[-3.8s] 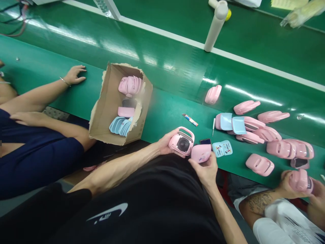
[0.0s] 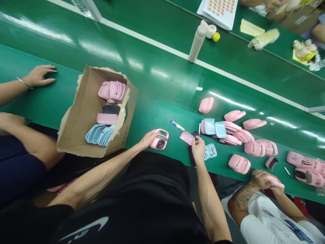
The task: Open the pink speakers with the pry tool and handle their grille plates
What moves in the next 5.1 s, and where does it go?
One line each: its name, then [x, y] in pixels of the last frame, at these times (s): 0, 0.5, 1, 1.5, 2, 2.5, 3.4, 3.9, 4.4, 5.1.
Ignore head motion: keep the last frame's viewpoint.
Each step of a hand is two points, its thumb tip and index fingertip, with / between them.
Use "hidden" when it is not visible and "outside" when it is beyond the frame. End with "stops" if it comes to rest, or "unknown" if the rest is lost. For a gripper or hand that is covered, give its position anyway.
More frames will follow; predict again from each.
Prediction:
pink cover plate: [187, 138] [185, 138] [180, 142] [174, 153] [170, 145] [167, 147] [165, 156] [162, 149] [167, 148] [161, 154]
thin white pry tool: [200, 129] [200, 129] [200, 129] [200, 129] [200, 129] [199, 130] [179, 146] [182, 140] [179, 144] [173, 151]
left hand: [159, 133]/[160, 135] [153, 129]/[154, 130] [176, 139]/[178, 134] [175, 141]/[178, 143] [174, 136]/[178, 135] [171, 136]/[176, 133] [176, 145]/[177, 145] [170, 143]/[169, 140] [173, 142]/[175, 139] [171, 151]/[171, 153]
right hand: [193, 140]/[195, 136] [192, 140]/[191, 142] [185, 145]/[186, 146] [182, 145]/[181, 145] [189, 139]/[185, 143] [198, 134]/[199, 135] [179, 148]/[177, 150] [177, 141]/[178, 144] unknown

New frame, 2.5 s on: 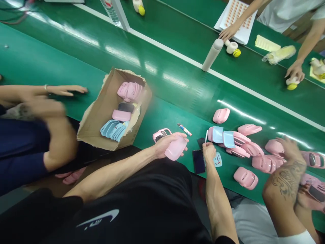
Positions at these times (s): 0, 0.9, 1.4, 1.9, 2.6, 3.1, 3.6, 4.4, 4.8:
pink cover plate: [176, 148] [173, 157] [168, 151] [174, 150] [168, 155] [166, 159] stops
thin white pry tool: [207, 136] [187, 149] [188, 144] [185, 148] [180, 154] hidden hidden hidden hidden
left hand: [181, 138]/[185, 137] [183, 148]/[184, 148] [177, 145]/[176, 142] [181, 145]/[182, 142] [178, 154]/[177, 155] [178, 157]/[174, 159] stops
right hand: [205, 141]/[206, 141] [187, 151]/[184, 153] [184, 144]/[184, 148] unknown

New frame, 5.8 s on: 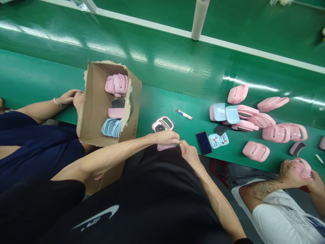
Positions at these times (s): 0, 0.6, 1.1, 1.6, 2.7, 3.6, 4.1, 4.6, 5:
pink cover plate: [167, 146] [166, 146] [167, 146] [165, 142] [180, 136] [179, 138] [181, 137] [190, 130] [176, 127]
left hand: [179, 143]/[176, 145] [179, 142]/[175, 145] [179, 142]/[176, 143] [174, 137]/[176, 135] [175, 126]/[179, 130] [175, 125]/[177, 133] [177, 125]/[178, 130] [175, 123]/[174, 124] [180, 123]/[179, 121]

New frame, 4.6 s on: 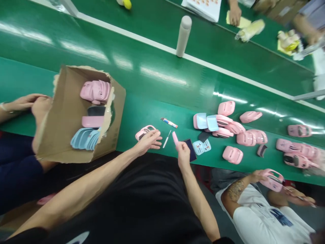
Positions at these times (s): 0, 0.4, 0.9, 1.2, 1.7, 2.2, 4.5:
pink cover plate: [176, 140] [162, 137] [166, 141] [166, 146] [167, 149] [166, 150] [157, 133]
black grille plate: [204, 136] [204, 136] [198, 137] [168, 140] [167, 147] [167, 148] [156, 132]
pink speaker with handle: [226, 108] [226, 108] [226, 108] [226, 108] [226, 108] [226, 108] [174, 116]
left hand: [161, 132]/[161, 133] [166, 133]/[165, 131] [166, 128]/[172, 135] [167, 128]/[174, 137] [169, 147]/[175, 140] [170, 143]/[172, 144] [156, 128]/[161, 123]
right hand: [178, 142]/[175, 145] [193, 139]/[194, 137] [195, 140]/[193, 139] [169, 150]/[165, 150] [174, 143]/[176, 141] [171, 142]/[172, 143] [174, 117]/[178, 120]

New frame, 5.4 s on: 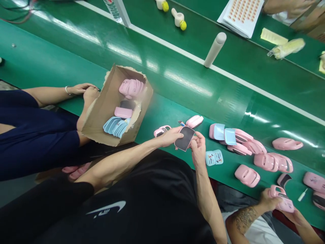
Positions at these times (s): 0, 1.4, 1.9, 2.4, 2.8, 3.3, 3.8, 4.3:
pink cover plate: [184, 139] [211, 145] [222, 148] [211, 148] [207, 148] [201, 149] [201, 152] [196, 162]
black grille plate: [184, 138] [211, 144] [222, 147] [212, 146] [206, 146] hidden hidden hidden
pink speaker with handle: [194, 122] [194, 121] [194, 125] [195, 133] [195, 138] [195, 141] [197, 144] [196, 150]
left hand: [185, 138]/[190, 133] [197, 130]/[195, 116] [189, 111]/[199, 119] [190, 120]/[199, 125] [194, 127]/[200, 127] [197, 134]/[202, 128] [199, 152]/[206, 133] [194, 160]/[208, 139]
right hand: [190, 141]/[194, 133] [215, 152]/[223, 137] [229, 157]/[230, 138] [202, 153]/[226, 140] [195, 150]/[217, 138] [189, 148]/[209, 138] [190, 151]/[213, 139] [213, 156]/[206, 142]

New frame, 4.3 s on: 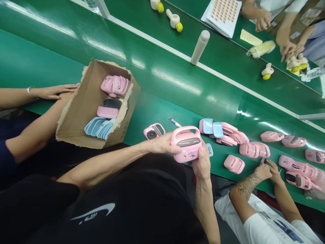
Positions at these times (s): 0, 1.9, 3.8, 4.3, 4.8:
pink cover plate: [187, 155] [188, 158] [189, 160] [187, 160] [183, 150]
pink speaker with handle: [186, 143] [190, 148] [190, 150] [189, 150] [183, 146]
left hand: [184, 152]/[197, 131] [187, 156]/[194, 137] unknown
right hand: [202, 147]/[196, 135] [202, 151]/[199, 140] [205, 152]/[198, 142] [205, 153]/[197, 144] [196, 148]/[196, 141]

